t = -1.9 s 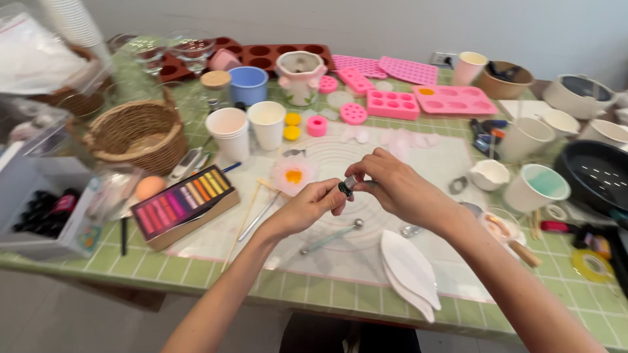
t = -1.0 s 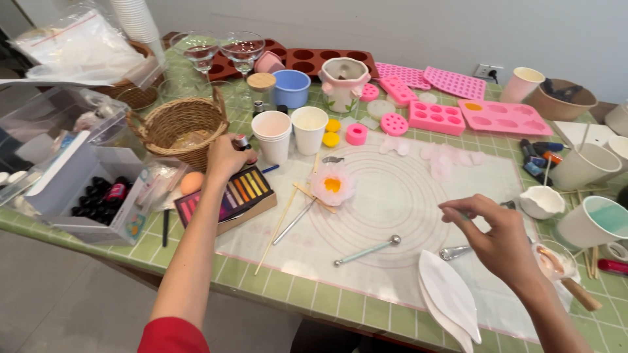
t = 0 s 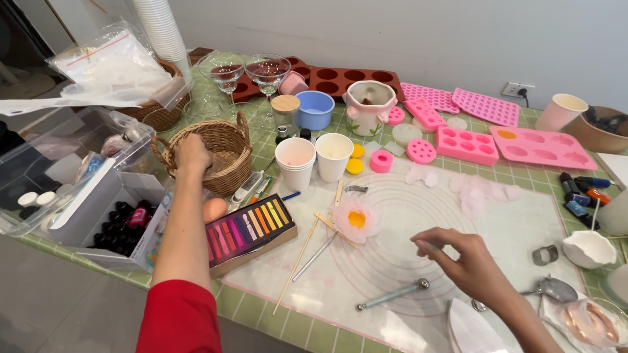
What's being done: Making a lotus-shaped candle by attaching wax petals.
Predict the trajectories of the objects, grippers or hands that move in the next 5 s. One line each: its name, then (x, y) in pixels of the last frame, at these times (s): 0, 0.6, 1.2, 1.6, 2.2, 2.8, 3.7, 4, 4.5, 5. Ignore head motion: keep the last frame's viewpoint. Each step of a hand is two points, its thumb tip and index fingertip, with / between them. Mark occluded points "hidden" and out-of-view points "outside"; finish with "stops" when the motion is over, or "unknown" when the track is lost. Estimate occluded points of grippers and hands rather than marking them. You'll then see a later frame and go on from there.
small dark bottle with silver cap: (204, 157) (230, 142) (466, 248) (501, 271) (545, 307) (575, 326) (219, 152) (222, 164) (329, 217) (329, 217)
left hand: (209, 155)/(203, 146) (229, 121)/(226, 132) (401, 211)/(422, 203) (410, 223)/(440, 205) (423, 213)/(444, 197) (427, 212)/(453, 195) (217, 145)/(214, 140) (214, 148)/(207, 140) (530, 304)/(529, 304) outside
right hand: (422, 251)/(415, 241) (427, 251)/(420, 244) (410, 236)/(379, 222) (410, 239)/(392, 221) (428, 243)/(396, 228) (433, 256)/(408, 231) (414, 294)/(417, 286) (408, 280)/(406, 281) (519, 324)/(535, 294) outside

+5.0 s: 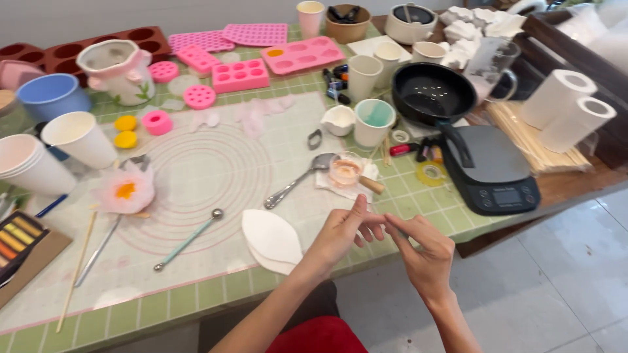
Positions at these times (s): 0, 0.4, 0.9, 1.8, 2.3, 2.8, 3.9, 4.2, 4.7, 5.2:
pink wax lotus flower: (126, 189) (126, 189) (126, 189) (126, 189) (126, 189) (126, 189) (126, 189) (141, 181) (145, 179) (242, 159)
white leaf-shaped dish: (272, 236) (272, 236) (272, 236) (272, 236) (272, 236) (295, 235) (280, 239) stops
left hand: (361, 196)/(385, 224) (426, 227)/(416, 255) (416, 263)/(393, 263) (281, 231)/(277, 234) (210, 209)/(199, 226) (280, 259)/(311, 214) (176, 210)/(94, 155) (169, 207)/(97, 147) (163, 199)/(106, 157) (255, 190)/(206, 127)
right hand: (389, 228)/(391, 210) (453, 242)/(457, 234) (448, 225)/(457, 199) (386, 180)/(389, 170) (396, 171)/(395, 167) (401, 168)/(395, 165) (407, 169)/(409, 165) (324, 181)/(318, 173) (221, 165)/(210, 169) (264, 155)/(239, 143)

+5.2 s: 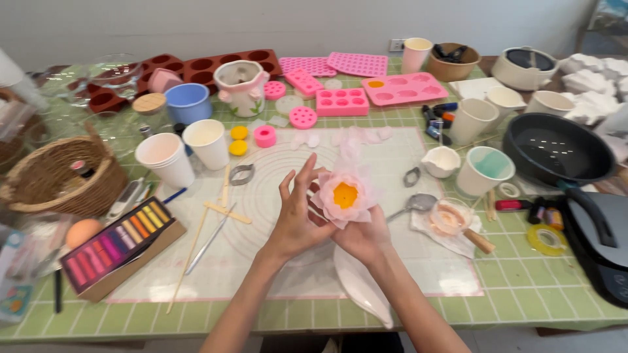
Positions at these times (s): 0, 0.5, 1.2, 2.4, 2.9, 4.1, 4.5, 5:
pink wax lotus flower: (344, 196) (377, 203) (372, 203) (377, 199) (368, 190) (370, 190) stops
pale pink wax petal: hidden (346, 154) (346, 149) (346, 153) (345, 167) (352, 167) (357, 166) (359, 167)
left hand: (343, 224)/(314, 157) (311, 162)/(311, 149) (342, 152)/(336, 152) (341, 146)/(341, 145) (344, 161)/(341, 162) (348, 157)/(350, 158) (355, 160)/(355, 158) (355, 160)/(356, 162)
right hand: (356, 190)/(333, 173) (388, 191)/(361, 187) (386, 190)/(357, 184) (400, 186)/(376, 178) (401, 183)/(374, 171) (403, 181)/(376, 170) (404, 182)/(378, 171) (406, 182)/(381, 170)

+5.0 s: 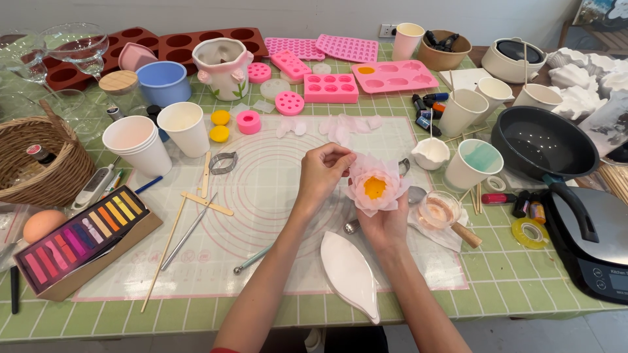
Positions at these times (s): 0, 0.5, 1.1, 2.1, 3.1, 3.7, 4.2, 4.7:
pink wax lotus flower: (374, 186) (380, 178) (368, 171) stops
pale pink wax petal: (356, 162) (369, 153) (365, 145) stops
left hand: (353, 154)/(353, 156) (336, 143)/(345, 145) (330, 145)/(338, 146) (360, 136)/(362, 133) (361, 139)/(360, 135) stops
right hand: (404, 178)/(378, 165) (412, 175)/(383, 158) (395, 166)/(375, 153) (388, 165)/(371, 153) (390, 164)/(377, 152) (387, 164)/(370, 155) stops

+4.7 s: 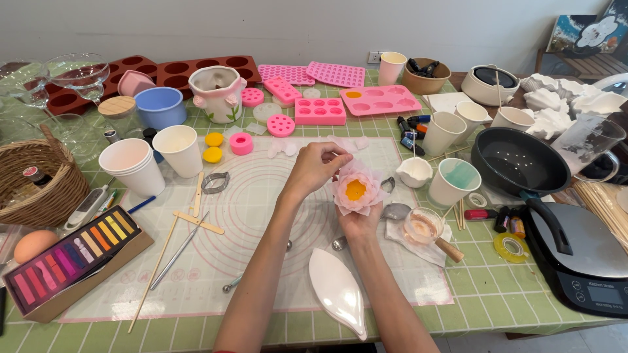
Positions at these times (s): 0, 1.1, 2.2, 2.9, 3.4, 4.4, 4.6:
pale pink wax petal: (351, 165) (331, 141) hidden hidden hidden hidden hidden
pale pink wax petal: hidden hidden (352, 149) (327, 146) (338, 163) (343, 163) (344, 163)
left hand: (348, 157)/(346, 157) (328, 137)/(326, 135) (347, 157)/(356, 141) (329, 143)/(330, 137) (329, 161)/(337, 151) (341, 158)/(343, 150) (340, 158)/(343, 150)
right hand: (377, 182)/(358, 171) (387, 181)/(371, 167) (385, 182)/(370, 170) (389, 183)/(371, 167) (379, 181)/(365, 170) stops

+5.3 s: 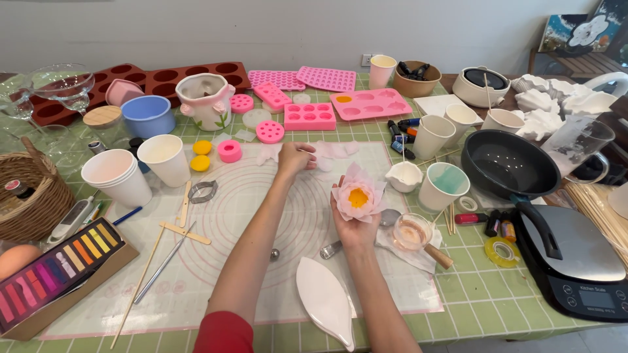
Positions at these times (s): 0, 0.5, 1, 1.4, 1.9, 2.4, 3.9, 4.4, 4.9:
pink wax lotus flower: (358, 197) (392, 195) (375, 189) (355, 198) stops
small pale pink wax petal: (264, 156) (264, 156) (264, 156) (268, 153) (219, 121) (133, 175) hidden hidden hidden
white paper cup with pink wax inside: (111, 172) (111, 172) (111, 172) (111, 172) (111, 172) (111, 172) (151, 111) (185, 124) (182, 123)
short stack of white paper cups: (129, 191) (129, 191) (129, 191) (129, 191) (129, 191) (129, 191) (129, 191) (129, 191) (142, 176)
left hand: (309, 155)/(314, 150) (332, 182)/(331, 175) (327, 169)/(325, 165) (262, 147)/(265, 142) (224, 129)/(221, 118) (113, 167)/(110, 160) (140, 113)/(132, 120) (172, 130)/(166, 129) (170, 165)/(153, 163)
right hand: (374, 192)/(361, 180) (413, 191)/(398, 174) (398, 179)/(378, 164) (371, 179)/(353, 176) (369, 183)/(350, 176) (372, 183)/(354, 177) (368, 184)/(350, 179) (369, 184)/(348, 180) (370, 185)/(354, 179)

